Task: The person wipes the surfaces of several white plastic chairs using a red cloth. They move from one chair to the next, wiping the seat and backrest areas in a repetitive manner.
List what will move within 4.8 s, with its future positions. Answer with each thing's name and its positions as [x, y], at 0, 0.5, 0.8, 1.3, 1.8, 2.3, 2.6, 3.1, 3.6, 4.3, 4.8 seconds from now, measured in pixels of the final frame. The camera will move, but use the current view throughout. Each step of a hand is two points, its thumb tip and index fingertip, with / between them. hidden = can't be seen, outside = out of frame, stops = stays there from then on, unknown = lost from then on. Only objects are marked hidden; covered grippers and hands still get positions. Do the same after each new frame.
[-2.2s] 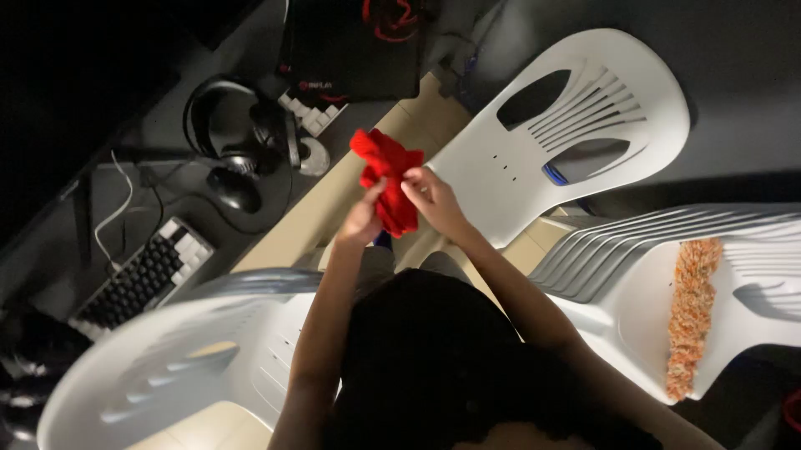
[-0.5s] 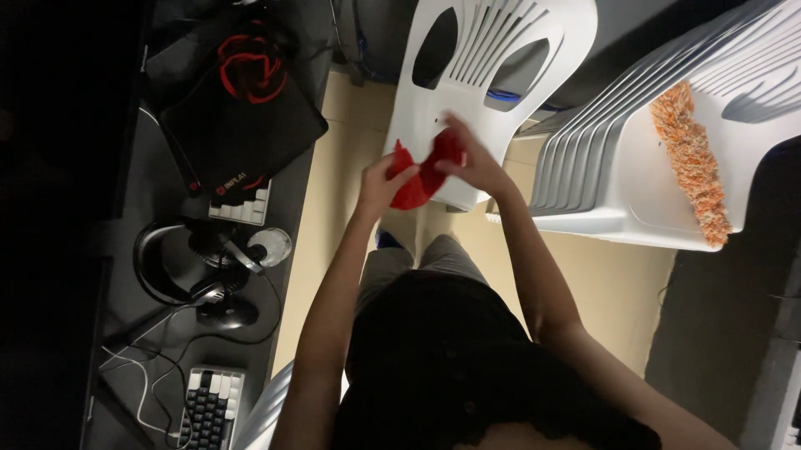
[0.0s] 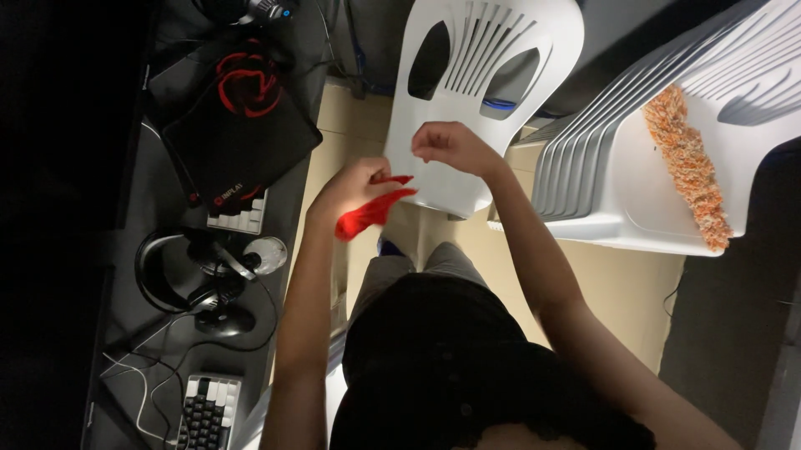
red cloth: [372, 210] [400, 158] [422, 137] [396, 165] [390, 140] [388, 135] [389, 142] [397, 125] [405, 162] [421, 156] [420, 145]
left hand: [400, 185]/[386, 185] [393, 160]/[385, 147] [380, 149]/[384, 134] [395, 120]/[397, 126] [389, 114]/[378, 119] [377, 97]/[374, 104] [381, 102]/[379, 107] [380, 103]/[384, 109] [381, 146]/[401, 140] [397, 135]/[410, 131] [395, 135]/[411, 125]
right hand: [419, 157]/[417, 151] [408, 165]/[405, 146] [431, 129]/[427, 125] [403, 149]/[406, 138] [409, 125]/[414, 143] [404, 146]/[413, 135] [406, 157]/[415, 143] [395, 107]/[398, 101] [422, 168]/[425, 171] [462, 206]/[460, 208] [430, 113]/[425, 109]

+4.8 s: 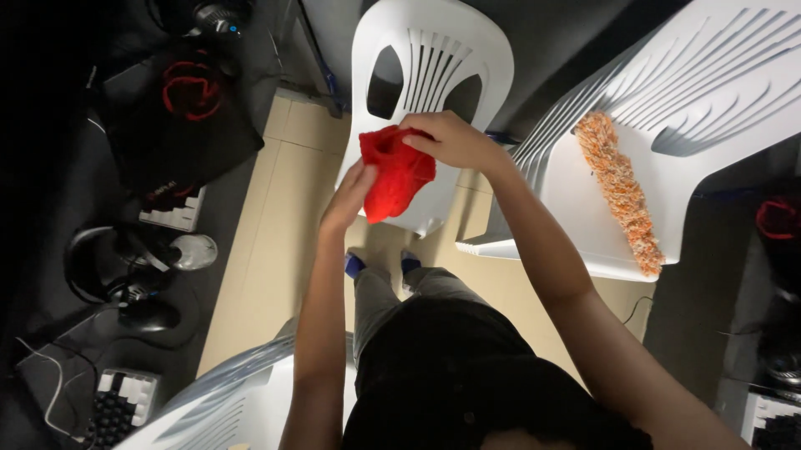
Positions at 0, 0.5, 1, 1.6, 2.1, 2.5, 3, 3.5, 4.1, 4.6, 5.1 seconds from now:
red cloth: [396, 170] [382, 161] [400, 148] [426, 148] [417, 165] [390, 171] [370, 153] [366, 145] [336, 165] [323, 216] [366, 200]
left hand: [372, 159]/[388, 150] [365, 145]/[372, 140] [382, 187]/[380, 170] [372, 170]/[365, 163] [399, 160]/[396, 155] [375, 135]/[368, 127] [344, 132]/[340, 127] [335, 147]/[323, 122] [316, 153]/[304, 137] [280, 222]/[315, 191] [328, 200]/[345, 187]
right hand: [405, 141]/[401, 136] [414, 143]/[408, 111] [405, 120]/[398, 110] [467, 97]/[460, 92] [437, 121]/[428, 119] [433, 128]/[425, 144] [408, 145]/[386, 138] [384, 129]/[383, 93] [350, 152]/[341, 134] [356, 225]/[339, 228] [383, 176]/[370, 188]

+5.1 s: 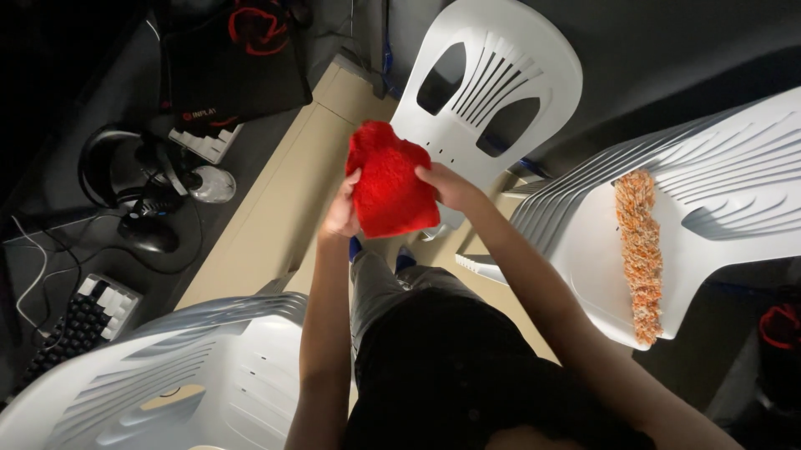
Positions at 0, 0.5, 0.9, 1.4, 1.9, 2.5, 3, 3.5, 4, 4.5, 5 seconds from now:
red cloth: [392, 183] [346, 180] [278, 232] [236, 260] [266, 168] [276, 155] [295, 223] [276, 201] [325, 191] [430, 192] [417, 181]
clear spray bottle with black nozzle: [209, 184] [209, 184] [209, 184] [209, 203] [334, 209] [358, 222] [224, 185] [166, 205] [199, 215] [199, 215] hidden
left hand: [355, 172]/[374, 164] [340, 196]/[309, 168] [256, 242]/[254, 243] [223, 264]/[223, 254] [247, 176]/[249, 165] [256, 157]/[261, 143] [265, 201]/[274, 193] [248, 215]/[262, 204] [304, 185]/[314, 177] [390, 201]/[389, 199] [396, 180]/[388, 163]
right hand: [417, 164]/[399, 173] [364, 184]/[362, 148] [271, 208]/[266, 182] [210, 187]/[199, 168] [313, 196]/[314, 194] [336, 204]/[332, 200] [197, 195]/[192, 158] [155, 232]/[132, 171] [331, 178]/[343, 165] [424, 194]/[439, 190] [395, 192]/[408, 168]

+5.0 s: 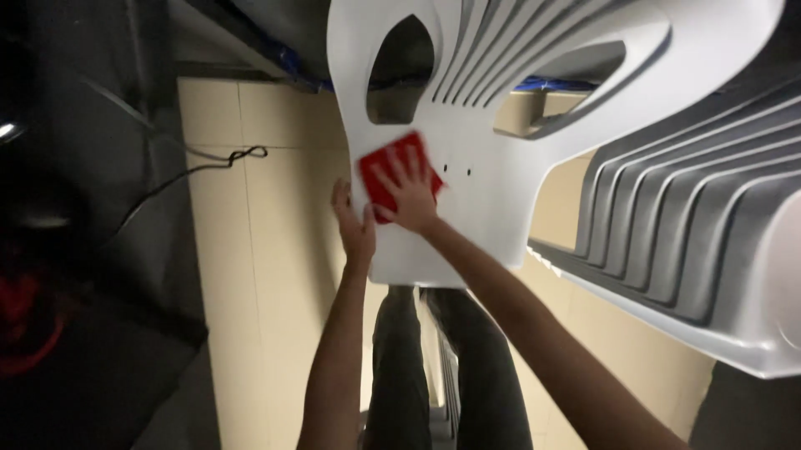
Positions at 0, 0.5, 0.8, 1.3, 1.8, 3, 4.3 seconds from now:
red cloth: [398, 175] [395, 241] [440, 119] [474, 134] [471, 204] [306, 17] [510, 147]
left hand: [367, 202]/[341, 182] [335, 206]/[324, 181] [403, 222]/[381, 195] [415, 224]/[402, 193] [412, 221]/[402, 191] [303, 124]/[282, 96] [484, 162]/[481, 133]
right hand: [376, 210]/[373, 165] [398, 248]/[385, 211] [416, 155]/[413, 114] [458, 177]/[452, 130] [468, 233]/[456, 196] [281, 65]/[246, 45] [483, 163]/[480, 140]

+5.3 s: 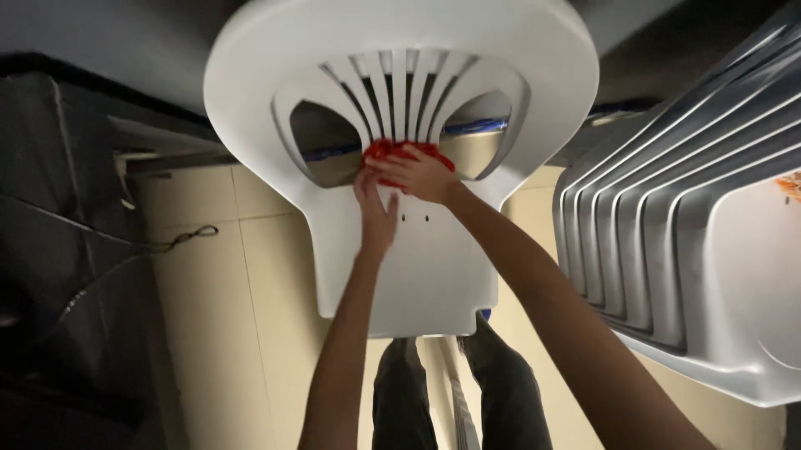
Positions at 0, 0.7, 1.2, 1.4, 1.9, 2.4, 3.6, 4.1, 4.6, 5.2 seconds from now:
red cloth: [405, 162] [379, 86] [445, 225] [491, 254] [516, 269] [521, 261] [513, 266] [539, 296] [604, 392] outside
white plastic chair: [404, 217] [404, 217] [404, 217] [404, 217] [442, 242] [450, 233] [435, 234] [438, 260] outside outside
left hand: [391, 193]/[374, 172] [408, 140]/[346, 103] [421, 240]/[410, 217] [398, 261]/[384, 242] [383, 272]/[360, 274] [391, 262]/[366, 267] [369, 265]/[349, 266] [362, 297]/[338, 288] outside outside
right hand: [405, 193]/[377, 174] [370, 123]/[353, 106] [435, 254]/[419, 225] [473, 271]/[499, 235] [503, 257]/[508, 239] [508, 248]/[509, 235] [508, 251]/[508, 242] [529, 278]/[530, 270] [583, 385]/[572, 360] outside

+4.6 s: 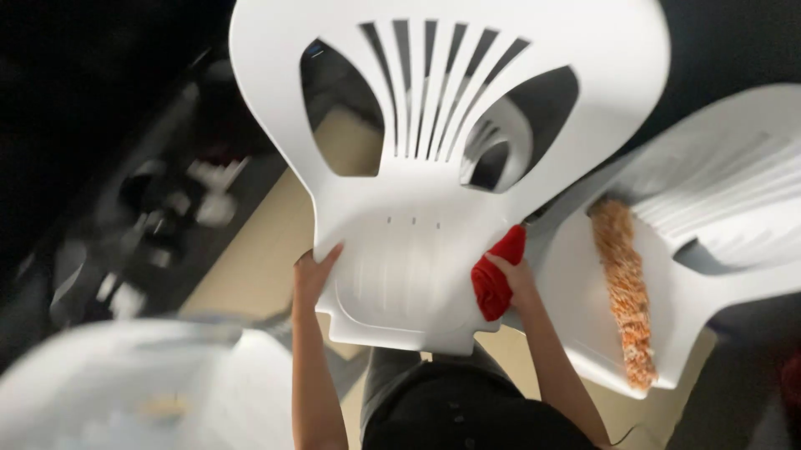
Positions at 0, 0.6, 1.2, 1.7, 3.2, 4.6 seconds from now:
red cloth: [497, 274] [416, 355] [261, 379] [206, 347] [231, 258] [331, 123]
white plastic chair: [414, 221] [292, 338] [151, 381] [116, 354] [168, 321] [168, 321]
left hand: [339, 247]/[321, 239] outside outside outside [202, 294]/[176, 290] [313, 118]/[309, 111]
right hand: [490, 255]/[492, 252] [398, 338]/[405, 326] [232, 368]/[252, 355] [171, 345]/[197, 324] [218, 250]/[229, 244] [358, 115]/[337, 112]

